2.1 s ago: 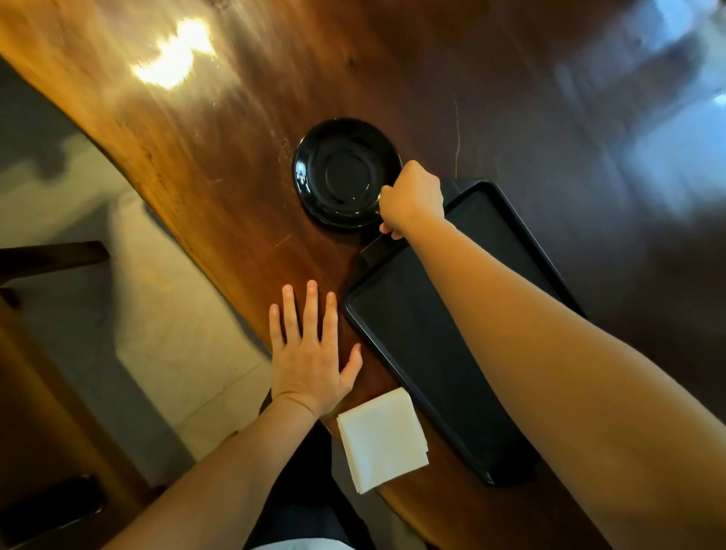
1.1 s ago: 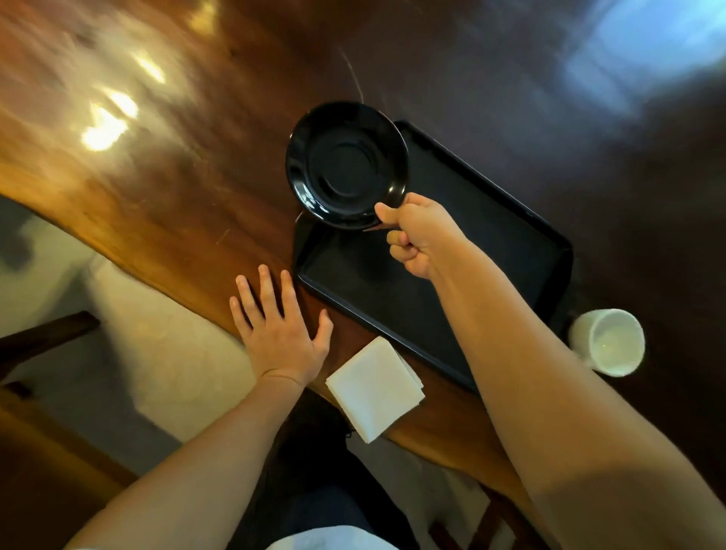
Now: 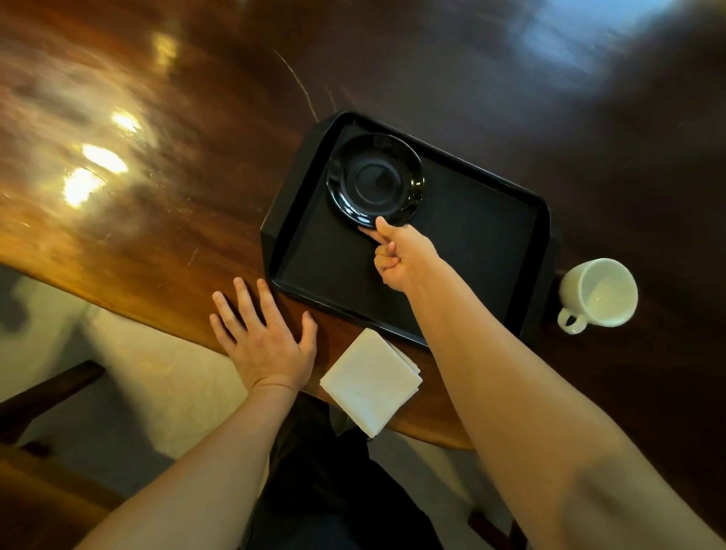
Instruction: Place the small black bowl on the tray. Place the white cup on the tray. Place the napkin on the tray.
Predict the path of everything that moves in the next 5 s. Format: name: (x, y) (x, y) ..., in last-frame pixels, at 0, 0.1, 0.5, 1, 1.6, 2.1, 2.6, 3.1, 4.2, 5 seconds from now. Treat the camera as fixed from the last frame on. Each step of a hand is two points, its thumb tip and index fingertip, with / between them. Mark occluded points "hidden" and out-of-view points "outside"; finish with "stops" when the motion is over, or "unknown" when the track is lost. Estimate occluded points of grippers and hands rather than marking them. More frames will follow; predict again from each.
white cup: (600, 294) (600, 294) (600, 294) (600, 294) (602, 293) (605, 289) (577, 239) (521, 222) (513, 228) (513, 228)
right hand: (377, 227)/(379, 226) (383, 223)/(382, 228) (445, 256)/(442, 260) (560, 340)/(552, 346) (586, 309)/(564, 319) (588, 308)/(568, 316) (563, 273)/(548, 277) (511, 252)/(497, 260) (372, 387)/(386, 353) (378, 381)/(397, 357)

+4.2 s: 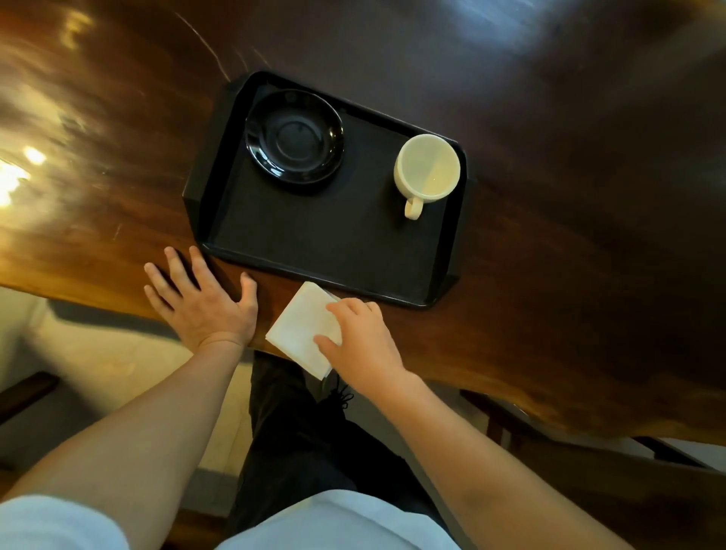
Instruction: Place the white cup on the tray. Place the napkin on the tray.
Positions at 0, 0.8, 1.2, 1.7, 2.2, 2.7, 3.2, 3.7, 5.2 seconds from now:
white cup: (427, 170) (427, 170) (427, 170) (427, 170) (427, 170) (427, 170) (428, 168) (431, 163) (451, 154)
folded white napkin: (312, 329) (315, 331) (314, 323) (344, 239) stops
left hand: (242, 274)/(187, 254) (241, 272)/(189, 252) (243, 272)/(188, 252) (242, 274)/(187, 253) (242, 274)/(187, 253) (240, 275)/(186, 254) (269, 289)/(216, 279) stops
right hand: (313, 333)/(326, 302) (322, 330)/(339, 307) (327, 330)/(328, 310) (355, 259)/(362, 240) (358, 256)/(367, 249) (409, 231)/(412, 232) (409, 204)/(408, 208) (410, 200)/(404, 205) (313, 185)/(311, 189)

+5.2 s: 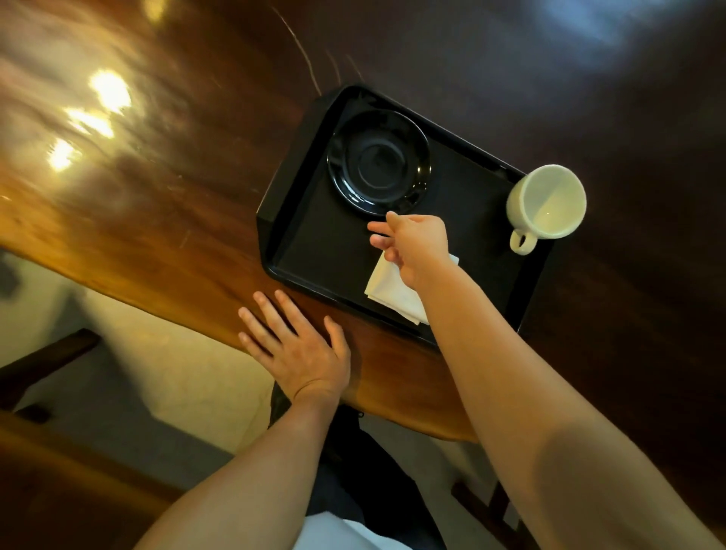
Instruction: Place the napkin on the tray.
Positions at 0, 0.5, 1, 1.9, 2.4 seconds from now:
small black bowl (saucer): (379, 162) (376, 142) stops
folded white napkin: (399, 288) (399, 288) (399, 288) (418, 256) (433, 264)
right hand: (390, 218)/(388, 223) (389, 200)/(382, 205) (424, 258)/(434, 235) (458, 260)/(461, 256) (469, 291)/(473, 280)

